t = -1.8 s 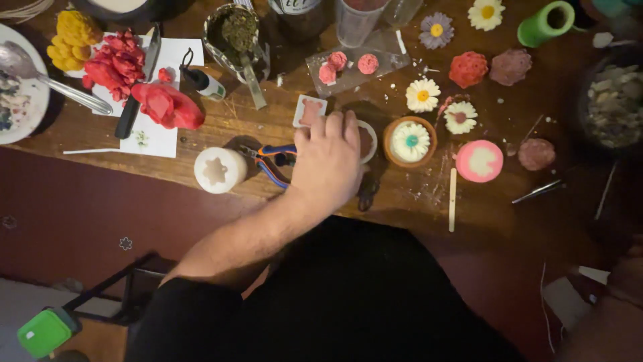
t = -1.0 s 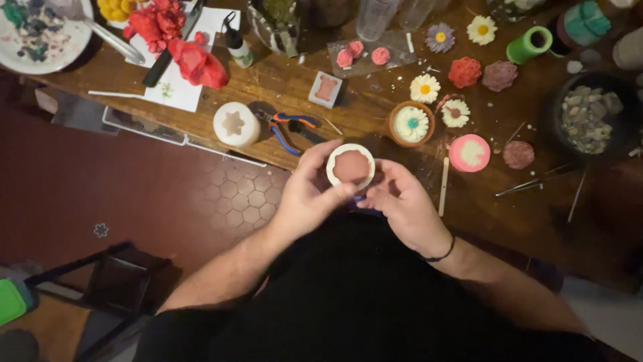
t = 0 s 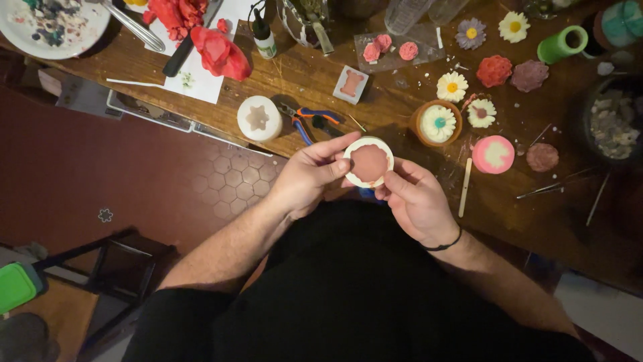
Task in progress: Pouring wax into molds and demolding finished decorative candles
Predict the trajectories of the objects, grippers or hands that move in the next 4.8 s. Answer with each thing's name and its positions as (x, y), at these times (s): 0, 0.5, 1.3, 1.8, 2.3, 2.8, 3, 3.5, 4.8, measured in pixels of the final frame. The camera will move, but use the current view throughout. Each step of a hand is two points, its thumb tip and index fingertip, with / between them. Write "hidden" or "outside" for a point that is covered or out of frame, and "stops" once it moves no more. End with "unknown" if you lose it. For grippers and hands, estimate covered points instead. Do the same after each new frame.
round white silicone rose mold: (368, 162) (370, 160) (375, 159) (385, 162) (377, 165) (370, 171) (372, 181) (373, 179) (369, 158)
dusty pink rose candle: (369, 162) (371, 160) (376, 160) (386, 164) (378, 167) (370, 174) (372, 184) (374, 181) (370, 161)
left hand: (350, 165)/(353, 139) (358, 153)/(362, 132) (365, 145)/(372, 130) (379, 144)/(382, 136) (372, 132)/(381, 135) (374, 131)/(378, 132) (383, 140)/(381, 139) (374, 136)/(377, 133) (386, 177)/(377, 148)
right hand: (384, 173)/(378, 161) (391, 154)/(379, 150) (394, 148)/(384, 142) (401, 141)/(390, 137) (391, 148)/(382, 140) (381, 155)/(376, 147) (376, 158)/(375, 162) (379, 147)/(375, 158) (390, 140)/(379, 140)

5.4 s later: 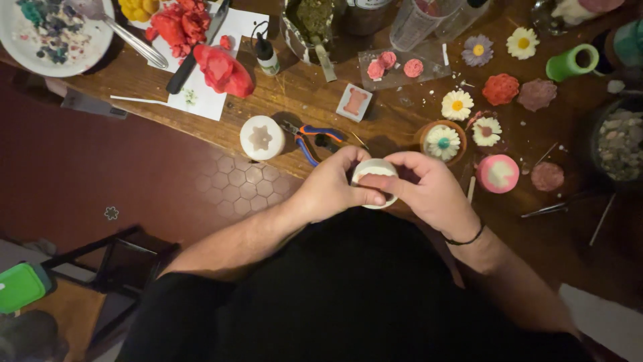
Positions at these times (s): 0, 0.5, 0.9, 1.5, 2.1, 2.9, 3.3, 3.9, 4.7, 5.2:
dusty pink rose candle: (374, 184) (375, 184) (376, 185) (386, 186) (378, 186) (377, 191) (375, 186) (374, 193) stops
left hand: (383, 203)/(371, 170) (384, 200)/(380, 171) (384, 200)/(380, 173) (387, 196)/(383, 172) (385, 200)/(381, 177) (381, 200)/(378, 176) (379, 192)/(378, 173) (375, 205)/(374, 181) (375, 208)/(373, 185) (379, 203)/(375, 180)
right hand: (372, 177)/(376, 163) (389, 170)/(385, 158) (393, 167)/(387, 157) (398, 164)/(392, 154) (390, 169)/(384, 154) (384, 174)/(380, 160) (393, 167)/(384, 158) (390, 171)/(383, 164) (390, 171)/(379, 162) (385, 174)/(382, 154)

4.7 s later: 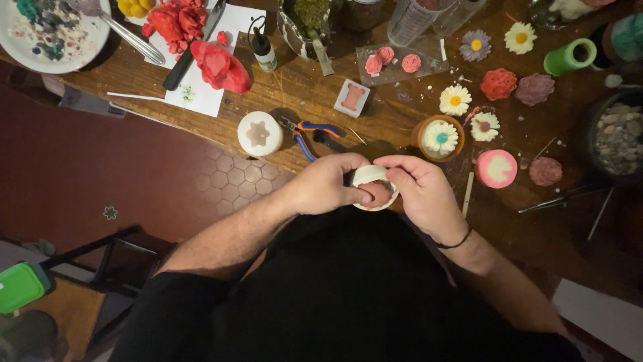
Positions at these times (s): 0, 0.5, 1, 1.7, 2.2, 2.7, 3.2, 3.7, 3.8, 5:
round white silicone rose mold: (374, 187) (372, 183) (378, 186) (380, 191) (379, 191) (376, 190) (372, 186) (360, 177) (360, 177) (359, 165)
dusty pink rose candle: (375, 193) (374, 189) (382, 191) (383, 196) (384, 196) (382, 195) (377, 189) (366, 181) (366, 180) (415, 180)
left hand: (373, 203)/(371, 181) (377, 198)/(373, 175) (373, 204)/(376, 180) (367, 194)/(377, 177) (367, 188)/(378, 181) (365, 187)/(378, 180) (361, 167)/(373, 174) (355, 160)/(361, 171) (357, 161)/(362, 172) (345, 146)/(355, 163)
right hand: (387, 166)/(376, 157) (382, 169)/(379, 150) (392, 159)/(378, 153) (396, 158)/(382, 153) (394, 157)/(379, 153) (394, 159)/(389, 158) (394, 165)/(389, 160) (388, 175)/(376, 158) (388, 179)/(378, 158) (418, 204)/(410, 153)

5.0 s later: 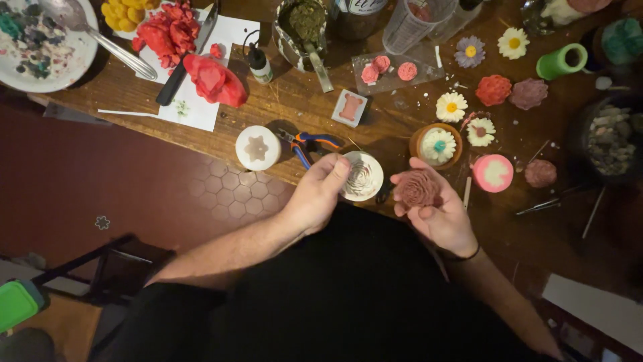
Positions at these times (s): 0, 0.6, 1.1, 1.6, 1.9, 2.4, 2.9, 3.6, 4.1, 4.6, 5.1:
round white silicone rose mold: (361, 176) (341, 164) (330, 165) (388, 187) (405, 216) (421, 211) (409, 213) (372, 186) (378, 181) (382, 175) (386, 163)
dusty pink rose candle: (417, 189) (426, 194) (477, 184) (532, 174) (567, 167) (512, 128) (520, 135) stops
left hand: (346, 158)/(356, 173) (340, 159)/(337, 146) (338, 163)/(327, 147) (395, 183)/(379, 166) (412, 213)/(396, 196) (423, 225)/(410, 196) (406, 207)/(397, 191) (372, 174)/(372, 165) (373, 158)/(382, 162) (378, 160)/(383, 159) (381, 146)/(386, 140)
right hand: (422, 214)/(411, 162) (427, 213)/(423, 177) outside outside (588, 181)/(566, 171) (536, 128)/(532, 126) (423, 222)/(426, 206) (383, 183)/(388, 166) (387, 178)/(387, 160) (394, 188)/(397, 154) (391, 170)/(391, 149)

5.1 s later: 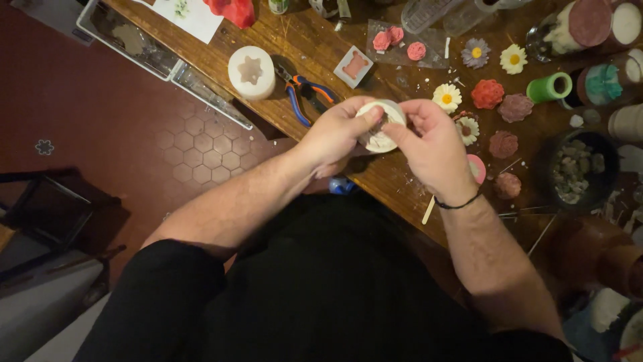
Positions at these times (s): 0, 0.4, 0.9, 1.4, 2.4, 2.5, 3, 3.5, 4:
round white silicone rose mold: (381, 126) (371, 116) (368, 110) (445, 98) (490, 212) (484, 211) (420, 234) (460, 242) (401, 212)
left hand: (380, 108)/(385, 107) (359, 64)/(392, 84) (378, 70)/(415, 88) (364, 79)/(395, 77) (387, 117)/(426, 77) (422, 125)/(422, 63) (307, 135)/(369, 119) (335, 157)/(399, 145) (297, 121)/(364, 110)
right hand: (386, 129)/(391, 109) (351, 131)/(384, 115) (355, 123)/(367, 84) (450, 120)/(466, 70) (510, 229)/(516, 195) (503, 234)/(510, 193) (410, 280)/(392, 235) (433, 279)/(442, 246) (450, 212)/(417, 183)

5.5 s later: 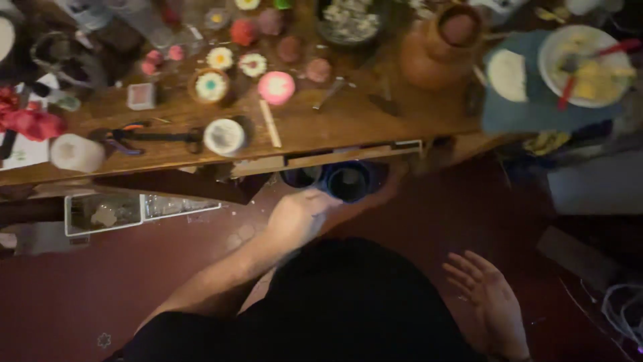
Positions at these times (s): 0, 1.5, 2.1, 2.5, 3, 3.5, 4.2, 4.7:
left hand: (323, 213)/(340, 205) (446, 126)/(435, 131) (406, 99)/(400, 105) (402, 95)/(396, 105) (401, 91)/(396, 101) stops
right hand: (490, 268)/(467, 250) (589, 190)/(574, 180) (541, 97)/(528, 126) (515, 118)/(516, 137) (511, 129)/(515, 145) (514, 128)/(516, 143) (511, 120)/(516, 135) (512, 131)/(516, 149)

